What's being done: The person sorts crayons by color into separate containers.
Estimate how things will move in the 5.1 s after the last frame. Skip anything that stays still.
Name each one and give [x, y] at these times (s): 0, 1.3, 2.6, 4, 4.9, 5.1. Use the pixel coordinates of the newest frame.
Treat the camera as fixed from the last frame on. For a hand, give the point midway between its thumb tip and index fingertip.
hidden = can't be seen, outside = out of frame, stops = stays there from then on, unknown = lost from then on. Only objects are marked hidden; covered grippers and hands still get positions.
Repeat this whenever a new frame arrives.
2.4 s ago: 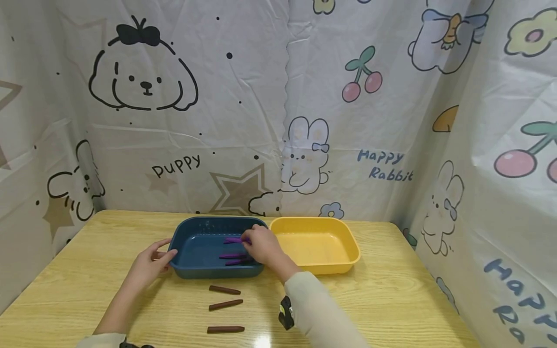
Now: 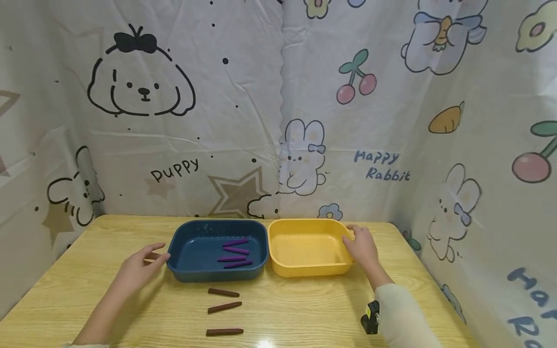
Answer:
brown crayon: [225, 332] [225, 332] [230, 330] [233, 281] [251, 252] [254, 249]
left hand: [171, 246] [226, 300] [229, 332] [237, 280] [253, 255] [257, 251]

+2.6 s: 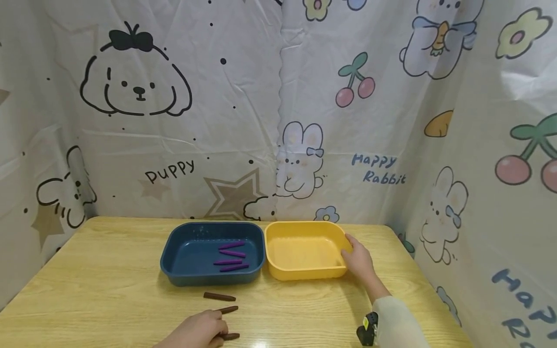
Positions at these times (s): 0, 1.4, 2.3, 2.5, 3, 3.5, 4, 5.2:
brown crayon: [225, 336] [229, 285] [248, 256] [251, 252] [261, 248] [270, 246] [275, 247] [286, 245]
left hand: [225, 339] [233, 284] [249, 259] [253, 255] [262, 250] [271, 248] [276, 248] [287, 246]

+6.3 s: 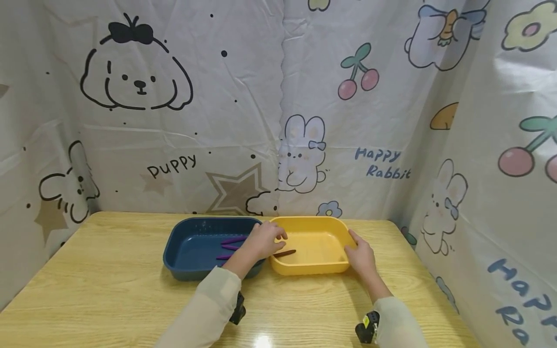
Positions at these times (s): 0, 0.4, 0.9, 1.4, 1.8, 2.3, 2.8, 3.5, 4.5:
left hand: [285, 241] [281, 245] [276, 249] [268, 255] [262, 259] [248, 274] [237, 288] [228, 302] unknown

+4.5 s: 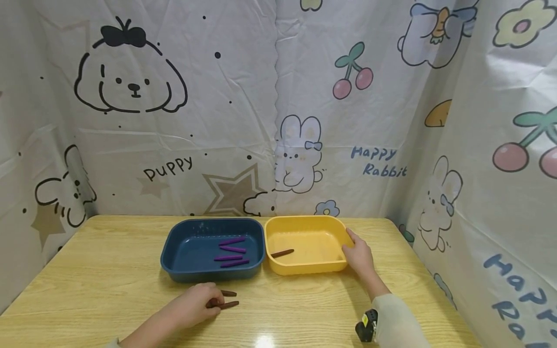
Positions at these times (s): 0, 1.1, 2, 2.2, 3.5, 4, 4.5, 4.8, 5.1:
brown crayon: hidden [231, 296] [237, 273] [239, 267] [258, 246] [262, 242] [266, 239] [268, 239] [273, 241]

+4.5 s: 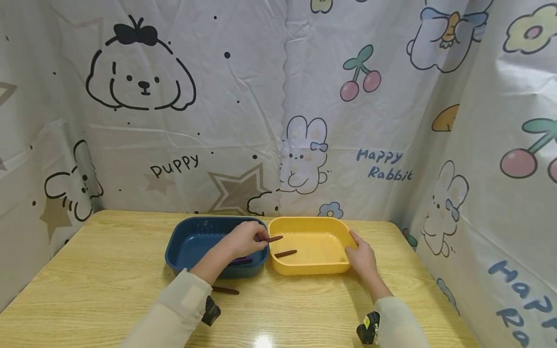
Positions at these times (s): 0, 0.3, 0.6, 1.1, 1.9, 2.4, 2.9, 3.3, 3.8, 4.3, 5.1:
brown crayon: [271, 239] [273, 239] [278, 240] [283, 237] [287, 234] [282, 248] stops
left hand: [268, 242] [270, 241] [275, 242] [280, 240] [285, 237] [285, 235] [282, 236] [275, 239] [269, 247] [261, 253] [249, 273]

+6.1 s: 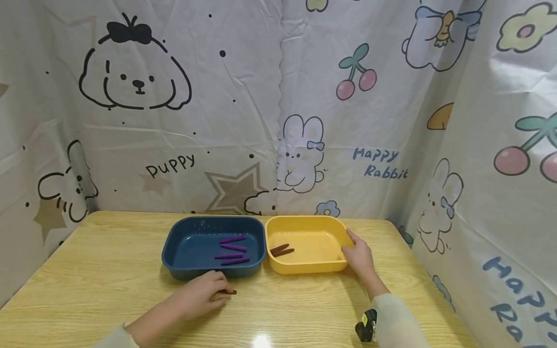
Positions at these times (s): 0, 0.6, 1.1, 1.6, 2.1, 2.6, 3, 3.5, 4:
brown crayon: [227, 291] [225, 290] [226, 292] [237, 288] [251, 270] [264, 254] [273, 248] [282, 244] [290, 244]
left hand: [231, 294] [227, 290] [227, 292] [238, 289] [252, 270] [267, 256] [274, 250] [282, 247] [291, 246]

